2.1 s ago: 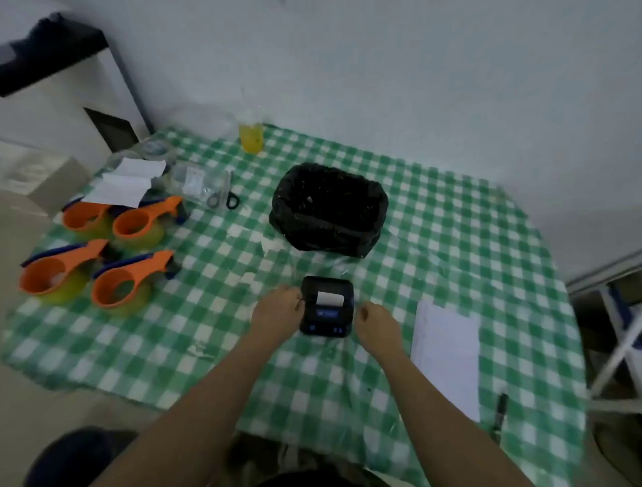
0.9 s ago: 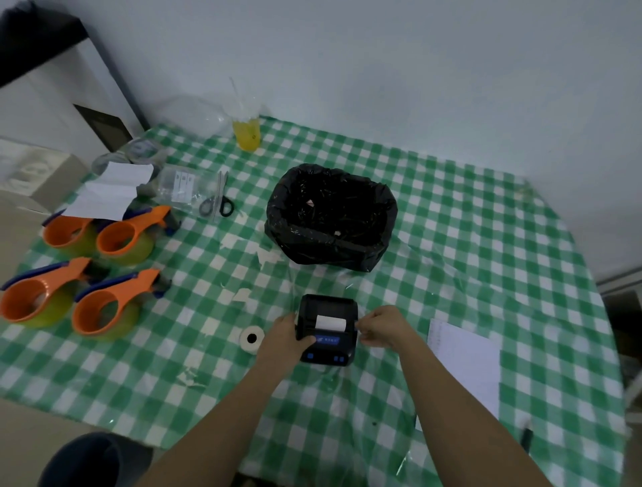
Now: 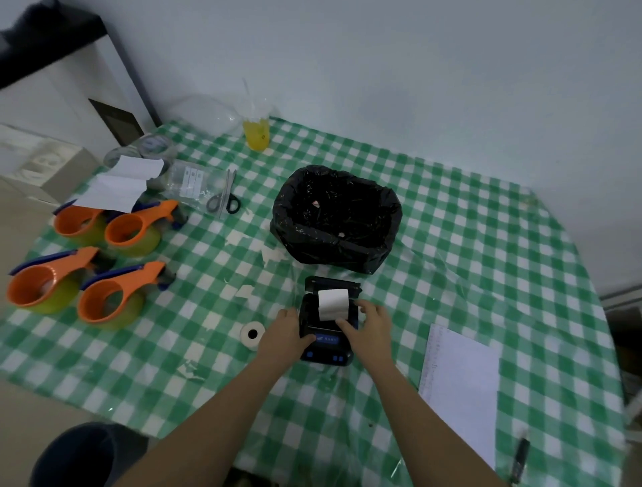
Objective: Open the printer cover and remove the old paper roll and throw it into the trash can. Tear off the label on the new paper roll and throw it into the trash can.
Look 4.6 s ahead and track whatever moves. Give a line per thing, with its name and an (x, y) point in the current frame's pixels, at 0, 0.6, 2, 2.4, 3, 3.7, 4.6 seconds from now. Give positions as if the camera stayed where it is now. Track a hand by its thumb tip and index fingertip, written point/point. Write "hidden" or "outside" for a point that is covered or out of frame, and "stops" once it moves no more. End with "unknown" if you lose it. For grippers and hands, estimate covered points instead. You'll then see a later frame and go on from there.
thin used white paper roll: (333, 304) (356, 227) (348, 219) stops
full white paper roll: (253, 334) hidden (300, 286) (317, 272) (330, 283) (331, 293) (326, 282)
small red-bordered sticker label: hidden hidden (305, 280) (320, 262) (330, 264) (330, 273) (318, 270)
left hand: (314, 334)/(297, 317) (282, 284)/(281, 275) (294, 297)/(298, 268) (313, 275)/(315, 250) (323, 276)/(321, 277) (328, 283)/(325, 281) (312, 265)/(316, 272)
right hand: (340, 320)/(352, 305) (359, 249)/(363, 247) (311, 278)/(300, 273) (329, 260)/(320, 262) (338, 256)/(334, 278) (337, 266)/(336, 287) (334, 276)/(331, 264)

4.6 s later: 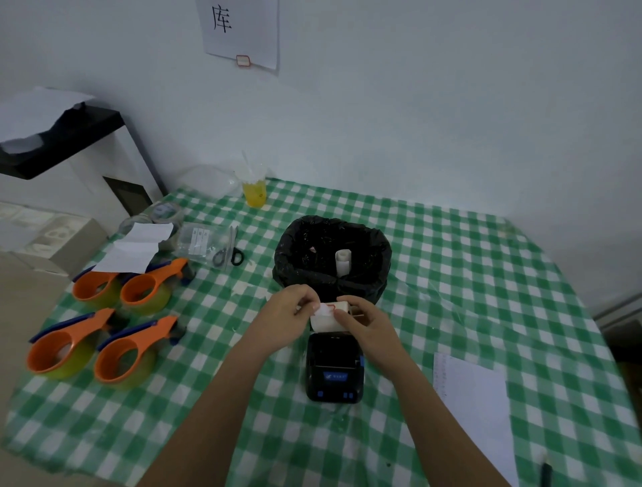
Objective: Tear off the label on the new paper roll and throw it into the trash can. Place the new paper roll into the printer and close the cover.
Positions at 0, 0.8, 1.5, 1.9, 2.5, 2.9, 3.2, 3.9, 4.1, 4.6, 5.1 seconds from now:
full white paper roll: (329, 317) (358, 277) (369, 269) (365, 269) (344, 279) (343, 286) (341, 304) (337, 351) stops
small red-bordered sticker label: (321, 309) (332, 248) (314, 261) stops
left hand: (315, 302)/(320, 309) (328, 239)/(334, 243) (324, 234)/(335, 239) (350, 247)/(355, 246) (343, 277)/(338, 256) (351, 297)/(343, 259) (346, 317)/(350, 276) (324, 351)/(328, 329) (315, 352)/(317, 335) (312, 344)/(313, 336) (312, 331)/(315, 311)
right hand: (335, 311)/(332, 301) (365, 272)/(365, 264) (377, 265)/(379, 257) (373, 271)/(375, 259) (356, 283)/(353, 285) (348, 295)/(358, 291) (350, 302)/(346, 297) (346, 358)/(352, 342) (344, 357)/(349, 343) (350, 359)/(356, 353) (340, 357)/(341, 359)

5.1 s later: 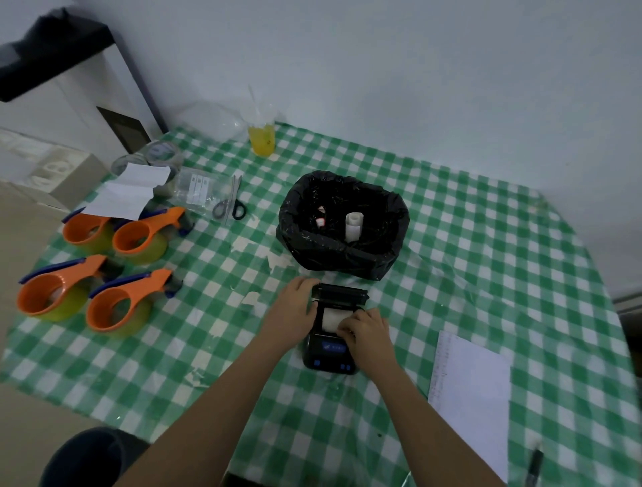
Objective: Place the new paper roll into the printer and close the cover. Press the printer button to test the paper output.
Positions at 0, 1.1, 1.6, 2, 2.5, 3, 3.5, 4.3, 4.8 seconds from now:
black portable label printer: (332, 335) (335, 337) (335, 338) (334, 338) (334, 337) (335, 338) (334, 356) (333, 343) (335, 341)
full white paper roll: (336, 320) (340, 333) stops
left hand: (314, 301)/(318, 279) (310, 319)/(322, 305) (311, 323)/(318, 311) (319, 319)/(304, 307) (318, 320)/(301, 309) (317, 300)/(312, 296) (303, 305)/(305, 308) (316, 372)/(309, 350) (318, 364)/(306, 347)
right hand: (341, 329)/(342, 329) (365, 311)/(362, 312) (359, 326)/(370, 330) (357, 326)/(369, 326) (362, 328)/(369, 322) (362, 316)/(366, 322) (392, 301)/(389, 313) (363, 362)/(362, 348) (363, 366)/(360, 346)

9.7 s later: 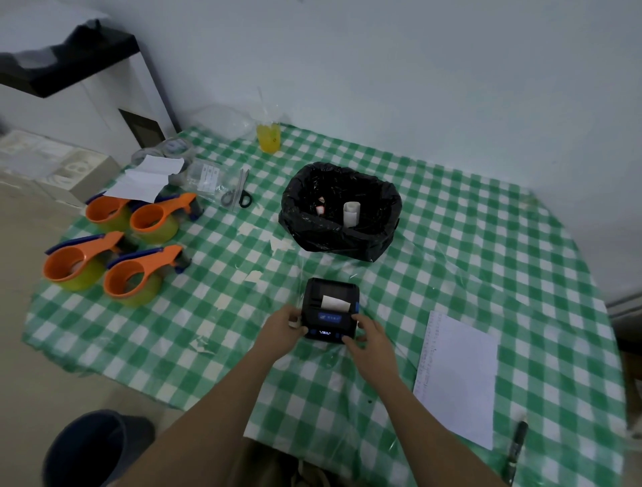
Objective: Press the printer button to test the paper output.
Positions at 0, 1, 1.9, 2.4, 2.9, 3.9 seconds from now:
left hand: (304, 327)/(298, 316) (290, 323)/(290, 320) (300, 311)/(296, 307) (296, 310)/(293, 306) (290, 309)/(290, 306) (286, 306)/(287, 310)
right hand: (345, 337)/(351, 314) (355, 338)/(357, 321) (358, 314)/(361, 303) (355, 315)/(359, 316) (359, 317)/(359, 317) (371, 318)/(366, 314)

